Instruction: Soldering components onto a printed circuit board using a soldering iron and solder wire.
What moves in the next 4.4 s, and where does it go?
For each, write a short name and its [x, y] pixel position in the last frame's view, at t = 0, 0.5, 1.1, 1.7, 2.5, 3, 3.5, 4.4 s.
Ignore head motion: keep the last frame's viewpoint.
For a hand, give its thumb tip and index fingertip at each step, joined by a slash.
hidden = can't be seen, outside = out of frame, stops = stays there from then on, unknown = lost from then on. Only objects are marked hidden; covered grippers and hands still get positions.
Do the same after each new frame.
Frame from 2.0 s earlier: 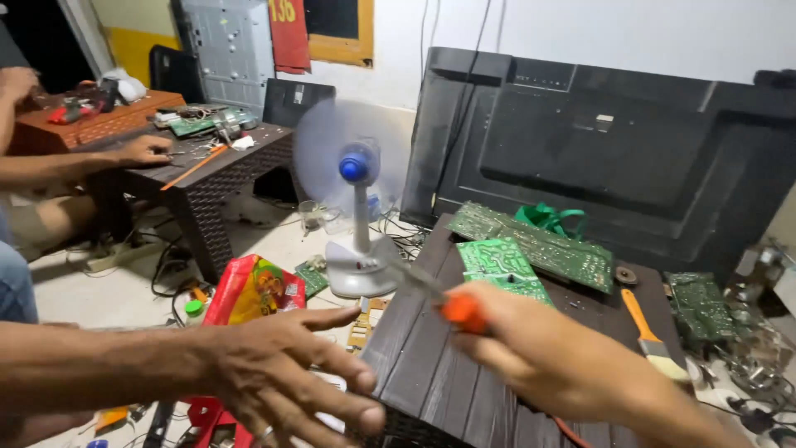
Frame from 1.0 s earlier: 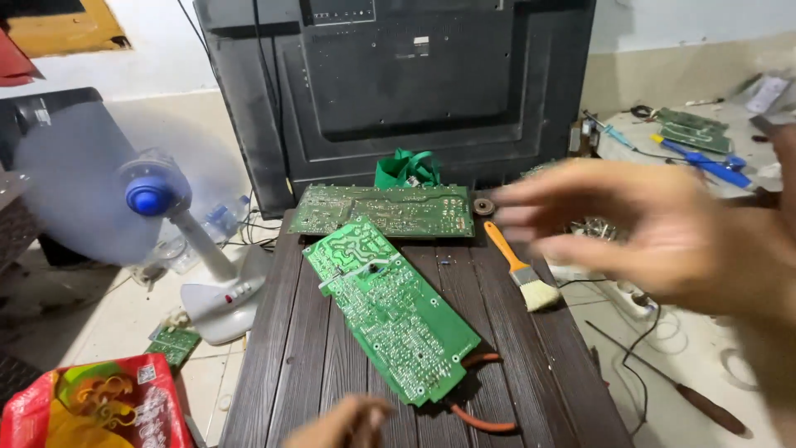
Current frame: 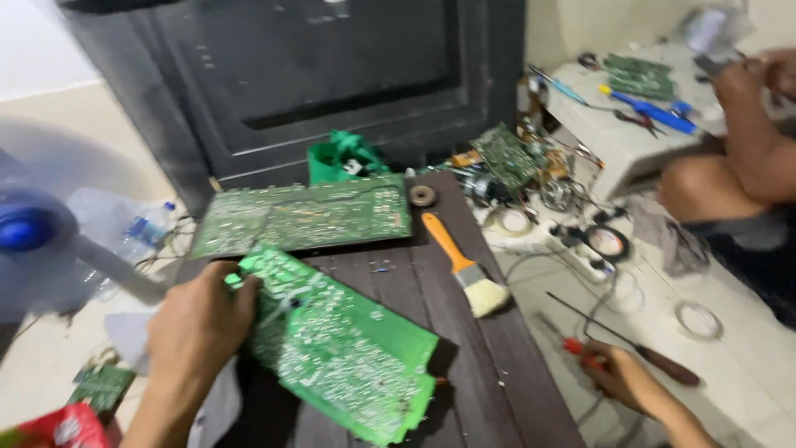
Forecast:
bright green circuit board with white stripe: [338, 348] [347, 350] [327, 369] [321, 362] [320, 354] stops
orange soldering iron: [577, 348] [625, 253] [404, 263] [409, 279] [394, 330] stops
left hand: [256, 281]/[234, 270] [258, 295]/[223, 300] [247, 318]/[242, 305] [279, 358]/[263, 367] [269, 367]/[248, 385] stops
right hand: [584, 362]/[577, 367] [521, 213]/[522, 215] [442, 291]/[447, 244] [426, 294]/[432, 274] [415, 335]/[407, 336] [410, 327]/[408, 335] stops

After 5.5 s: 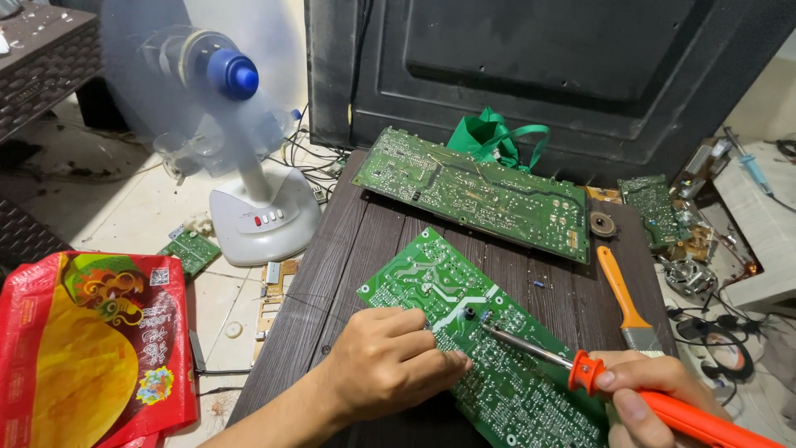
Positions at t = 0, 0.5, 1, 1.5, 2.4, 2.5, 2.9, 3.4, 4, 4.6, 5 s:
bright green circuit board with white stripe: [490, 360] [490, 360] [490, 360] [490, 360] [490, 360] [490, 360] [490, 360] [490, 360] [502, 378] [493, 377] [488, 366]
orange soldering iron: [588, 375] [589, 374] [589, 374] [589, 374] [591, 375] [589, 376] [591, 376] [594, 377] [638, 354] [695, 356] [686, 356]
left hand: [472, 359]/[434, 368] [471, 360]/[434, 368] [469, 355]/[431, 367] [470, 354]/[433, 365] [471, 358]/[426, 371] [470, 357]/[429, 369] [470, 356]/[430, 368] [471, 354]/[431, 368] [445, 328]/[417, 327] [458, 298]/[455, 290] [488, 331]/[489, 321]
right hand: [623, 391]/[605, 392] [623, 392]/[607, 393] [621, 391]/[605, 392] [624, 391]/[608, 390] [624, 392]/[607, 388] [623, 395]/[604, 393] [623, 392]/[605, 389] [627, 392]/[609, 391] [674, 388]/[653, 364] [717, 396]/[685, 365] [709, 396]/[679, 366]

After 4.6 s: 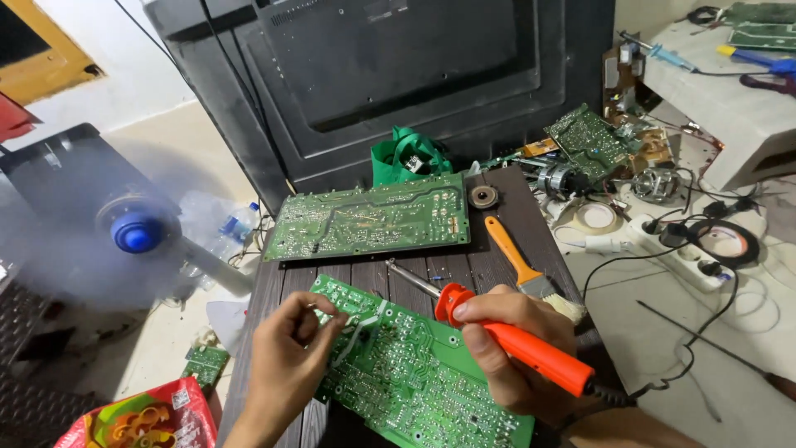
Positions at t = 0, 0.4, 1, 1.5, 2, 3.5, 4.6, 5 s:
orange soldering iron: [458, 305] [454, 307] [450, 311] [449, 319] [452, 341] [432, 361] [433, 362] [444, 360]
thin solder wire: hidden hidden hidden hidden hidden [240, 353] [240, 357] [221, 388]
left hand: [342, 322]/[336, 317] [368, 341]/[371, 331] [368, 341]/[373, 335] [343, 347]/[348, 344] [346, 355]/[340, 362] [356, 359]/[337, 373] [351, 356]/[335, 373] [338, 346]/[329, 356]
right hand: [473, 332]/[462, 314] [471, 334]/[460, 316] [469, 338]/[461, 321] [475, 340]/[466, 323] [474, 353]/[465, 354] [452, 367]/[444, 364] [450, 367]/[448, 365] [463, 366]/[456, 364]

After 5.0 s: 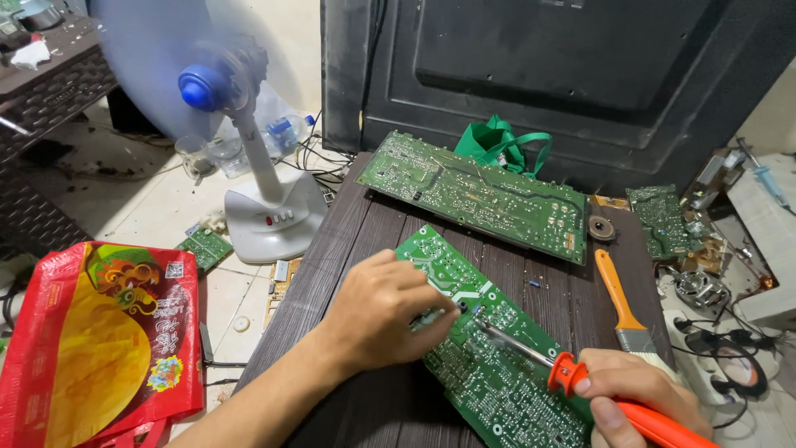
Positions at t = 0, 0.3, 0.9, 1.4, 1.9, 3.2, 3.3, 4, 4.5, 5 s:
orange soldering iron: [570, 376] [570, 375] [579, 374] [596, 371] [577, 381] [613, 352] [619, 347] [612, 375] [612, 384] [604, 375]
thin solder wire: [317, 295] [301, 311] hidden hidden hidden [475, 315] [463, 307] [397, 260] stops
left hand: [460, 312]/[442, 317] [452, 285]/[425, 285] [425, 261]/[432, 256] [466, 290]/[465, 304] [470, 315]/[468, 317] [481, 342]/[478, 317] [464, 313]/[459, 296] [415, 257]/[407, 250] [412, 252]/[407, 254] [410, 253]/[405, 260]
right hand: [595, 393]/[584, 386] [599, 388]/[588, 381] [607, 388]/[591, 386] [631, 397]/[610, 386] [608, 401]/[593, 396] [650, 387]/[635, 362] [657, 383]/[641, 357] [655, 407]/[622, 386] [648, 410]/[624, 403] [644, 414]/[616, 396]

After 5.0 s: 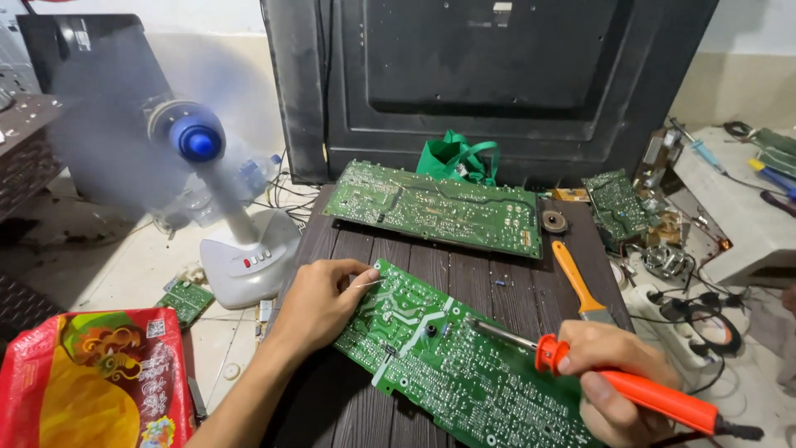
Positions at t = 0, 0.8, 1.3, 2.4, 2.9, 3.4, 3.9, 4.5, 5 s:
orange soldering iron: [555, 355] [537, 376] [533, 381] [526, 386] [529, 382] [534, 374] [539, 371] [577, 347] [703, 320]
left hand: [376, 273]/[374, 280] [375, 271]/[371, 286] [374, 271]/[368, 289] [372, 271]/[368, 284] [375, 273]/[369, 288] [373, 273]/[365, 291] [373, 273]/[365, 291] [372, 276]/[360, 298] [366, 282]/[375, 277]
right hand: [590, 383]/[568, 372] [553, 405]/[541, 397] [539, 410]/[530, 405] [533, 414]/[523, 416] [540, 415]/[530, 411] [547, 403]/[536, 400] [557, 396]/[546, 392] [609, 384]/[592, 359] [749, 321]/[731, 322]

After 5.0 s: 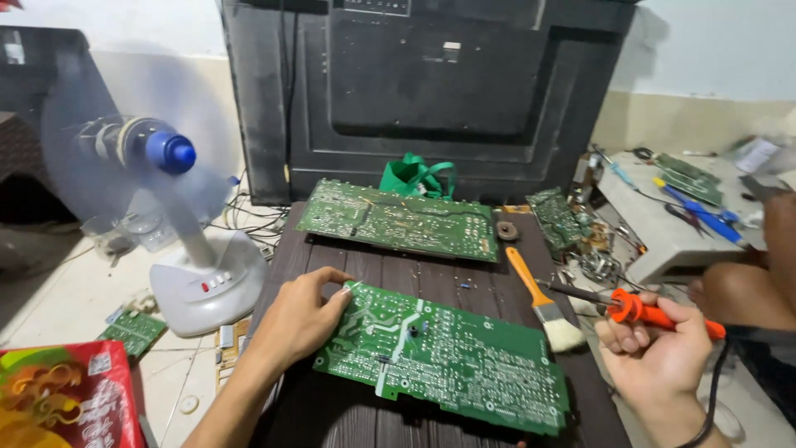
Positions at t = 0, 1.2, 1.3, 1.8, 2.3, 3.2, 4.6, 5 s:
bright green circuit board with white stripe: [442, 356] [436, 354] [433, 354] [425, 356] [429, 360] [444, 360] stops
orange soldering iron: [627, 307] outside outside outside [737, 341] [600, 356] [607, 344] [610, 329]
left hand: [345, 292]/[351, 287] [338, 273]/[324, 306] [337, 273]/[341, 291] [338, 271]/[343, 289] [342, 270]/[346, 288] [356, 275]/[325, 308] [356, 280]/[326, 312] [356, 279]/[337, 313]
right hand: [659, 304]/[647, 307] outside outside outside [747, 394]/[773, 355] [629, 377]/[628, 356] [650, 347]/[649, 323] [637, 326]/[645, 305]

